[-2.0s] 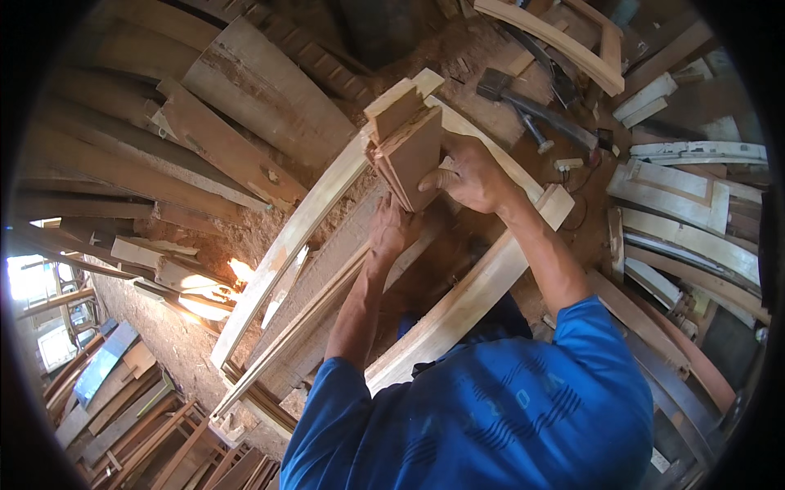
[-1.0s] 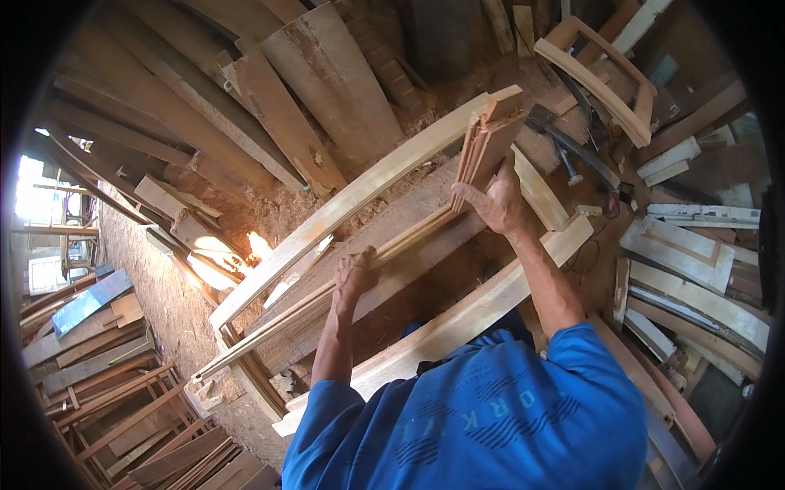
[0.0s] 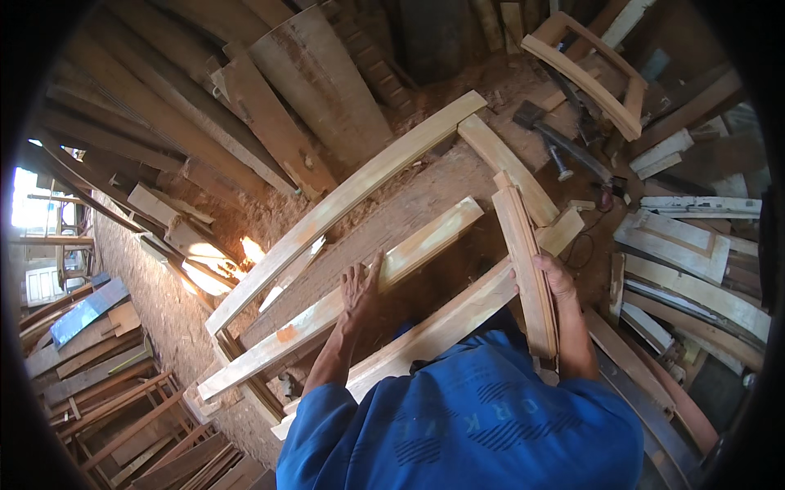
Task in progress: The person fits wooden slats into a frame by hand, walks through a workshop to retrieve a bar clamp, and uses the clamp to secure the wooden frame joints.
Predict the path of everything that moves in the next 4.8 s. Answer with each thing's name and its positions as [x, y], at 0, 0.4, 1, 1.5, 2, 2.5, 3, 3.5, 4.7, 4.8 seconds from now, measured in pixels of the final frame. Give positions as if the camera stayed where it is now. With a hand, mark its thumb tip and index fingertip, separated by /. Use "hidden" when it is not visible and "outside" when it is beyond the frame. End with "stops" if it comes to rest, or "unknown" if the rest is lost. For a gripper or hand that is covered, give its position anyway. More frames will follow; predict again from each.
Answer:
short grooved wooden rail with tenons: [527, 269] [524, 260] [549, 216] [537, 191] [544, 150] [495, 115] [474, 109] [431, 116] [459, 150] [449, 155]
long wooden slat with orange patch: [343, 300] [345, 298] [339, 303] [329, 298] [320, 284] [322, 285] [320, 287] [324, 289] stops
left hand: [381, 290]/[379, 253] [379, 290]/[377, 251] [375, 285]/[379, 252] [372, 276]/[375, 247] [364, 261]/[357, 242] [367, 263]/[357, 245] [367, 266]/[357, 248] [370, 272]/[361, 251] [449, 212]/[438, 201] [448, 210]/[438, 197]
right hand: [540, 256]/[516, 248] [540, 241]/[511, 238] [564, 214]/[545, 189] [540, 198]/[541, 160] [529, 143]/[556, 119] [474, 115]/[507, 96] [445, 117]/[484, 92] [404, 129]/[434, 92] [465, 187]/[465, 147] [470, 197]/[465, 174]

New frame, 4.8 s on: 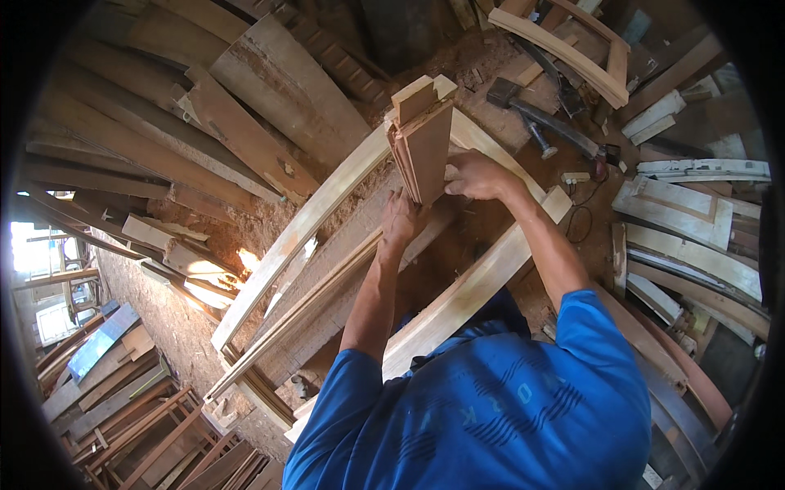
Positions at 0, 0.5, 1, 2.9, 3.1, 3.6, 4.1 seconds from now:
short grooved wooden rail with tenons: [421, 147] [427, 155] [471, 136] [492, 213] [477, 176] [477, 162] [476, 162]
long wooden slat with orange patch: [316, 300] [323, 288] [300, 304] [309, 272] [295, 249] [300, 223] [312, 214]
left hand: [429, 202]/[418, 190] [430, 206]/[419, 193] [386, 243]/[376, 221] [316, 288]/[308, 268] [311, 263]/[302, 244] [320, 231]/[306, 211] [326, 231]/[306, 202]
right hand: [447, 189]/[440, 164] [436, 202]/[432, 188] [455, 192]/[452, 166] [461, 201]/[457, 197] [452, 166]/[446, 164] [454, 149]/[444, 149] [569, 193]/[588, 186]

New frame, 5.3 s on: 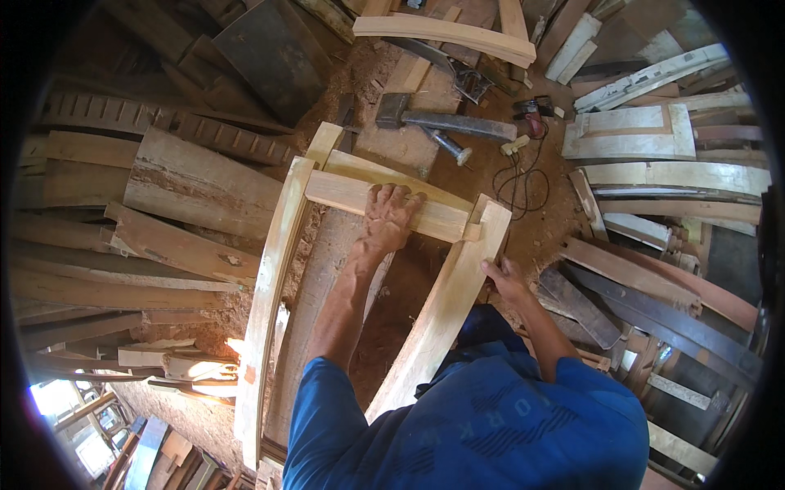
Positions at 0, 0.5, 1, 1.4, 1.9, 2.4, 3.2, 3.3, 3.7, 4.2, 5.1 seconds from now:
short grooved wooden rail with tenons: [386, 206] [387, 206] [388, 205] [388, 205] [378, 197] [376, 196] [348, 239] stops
long wooden slat with orange patch: [265, 300] [265, 300] [263, 303] [266, 310] [270, 301] [272, 304] [264, 360] [260, 357] [261, 358] [254, 340] [262, 331]
long pale wooden slat: [429, 333] [430, 331] [428, 336] [426, 340] [423, 346] [423, 346] [394, 396] [393, 394] [452, 319] stops
left hand: [413, 213]/[421, 196] [410, 216]/[423, 198] [349, 222]/[323, 189] [301, 245]/[269, 233] [306, 243]/[273, 230] [311, 239]/[277, 228] [338, 477]/outside [345, 481]/outside [318, 463]/[307, 476] [315, 458]/[304, 469] [315, 457]/[303, 468]
right hand: [483, 262]/[485, 261] [482, 265]/[479, 259] [477, 264]/[486, 257] [476, 246]/[495, 217] [411, 225]/[413, 187] [415, 223]/[414, 184] [270, 383]/[238, 378] [272, 389]/[240, 386] [269, 385]/[242, 390] [258, 369]/[233, 371] [263, 371]/[237, 372]

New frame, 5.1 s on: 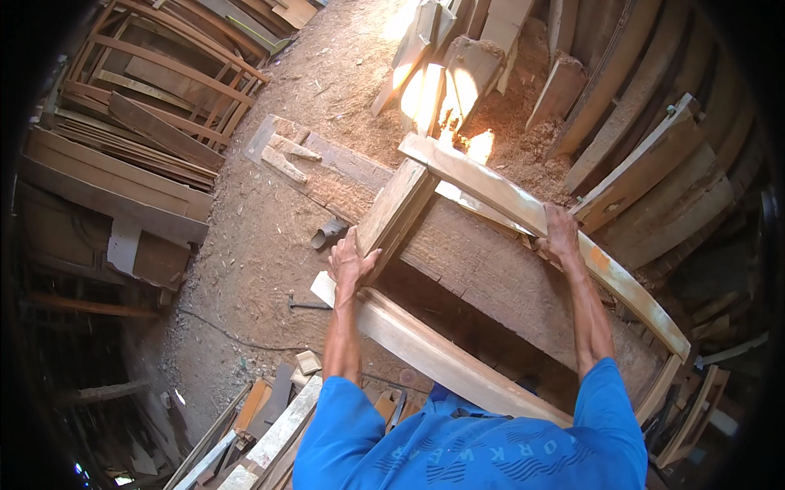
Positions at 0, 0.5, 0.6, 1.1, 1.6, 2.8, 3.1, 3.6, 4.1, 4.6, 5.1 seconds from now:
long wooden slat with orange patch: [562, 233] [558, 232] [559, 232] [565, 247] [583, 255] [593, 249] [585, 230] stops
long pale wooden slat: [439, 358] [439, 358] [439, 358] [439, 358] [439, 358] [509, 388] [491, 380] [460, 298] stops
left hand: [378, 255]/[352, 229] [390, 231]/[362, 203] [399, 215]/[375, 184] [401, 191]/[394, 159] [598, 268]/[615, 238] [610, 296]/[635, 270] [584, 408]/[607, 387] [551, 404]/[565, 377] [399, 403]/[392, 397] [415, 392]/[411, 386] [444, 416]/[443, 416]
right hand: [543, 239]/[548, 202] [534, 242]/[548, 204] [535, 244]/[550, 207] [540, 243]/[565, 217] [616, 421]/[636, 429] [634, 444]/[637, 449] [630, 440]/[635, 442] [625, 379]/[634, 368] [564, 356]/[591, 330] [557, 347]/[588, 326] [557, 351]/[584, 323]

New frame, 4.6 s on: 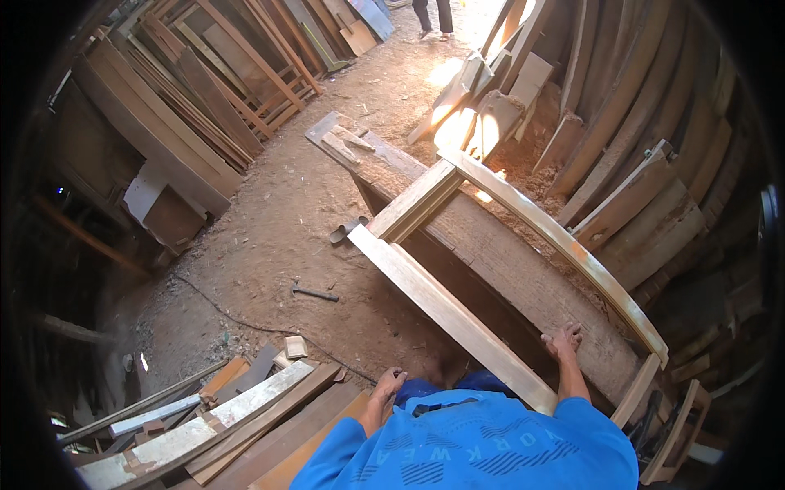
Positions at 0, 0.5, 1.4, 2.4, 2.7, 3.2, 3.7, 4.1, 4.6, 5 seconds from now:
left hand: [405, 373]/[401, 371] [429, 406]/[426, 408] [392, 396]/[389, 397] [402, 413]/[401, 415] [385, 394]/[385, 393] [302, 357]/[303, 358] [297, 285]/[296, 288] [288, 241]/[287, 247] [300, 215]/[301, 216] [313, 201]/[309, 204]
right hand: [544, 339]/[571, 323] [544, 341]/[568, 319] [550, 335]/[573, 317] [539, 325]/[558, 309] [465, 267]/[484, 247] [466, 253]/[489, 256] [470, 251]/[489, 266] [450, 239]/[471, 247] [450, 238]/[465, 239] [417, 226]/[440, 233]

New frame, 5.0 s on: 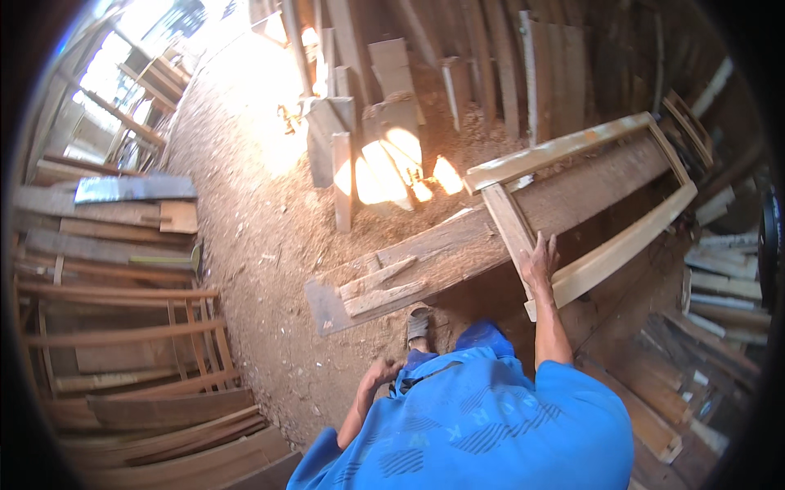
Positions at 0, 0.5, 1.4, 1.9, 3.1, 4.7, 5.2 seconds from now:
short grooved wooden rail with tenons: [669, 153] [669, 153] [675, 131] [670, 137] hidden hidden hidden
long wooden slat with orange patch: [567, 147] [550, 148] [549, 140] [550, 145] [550, 145] hidden hidden
long pale wooden slat: [619, 249] [620, 246] [629, 231] [629, 232] hidden hidden hidden
short wooden cross rail: [512, 235] [512, 235] [494, 243] [501, 244] hidden hidden hidden
left hand: [402, 363]/[397, 368] [459, 202]/[457, 165] [462, 188]/[459, 192] [465, 247]/[460, 237] [382, 403]/[386, 406] [201, 256]/[206, 262] [187, 237]/[189, 243]
right hand: [527, 251]/[545, 232] [584, 268]/[600, 282] [584, 260]/[596, 278] [580, 253]/[597, 251] [375, 267]/[384, 242] [261, 216]/[264, 220] [206, 161]/[210, 163]

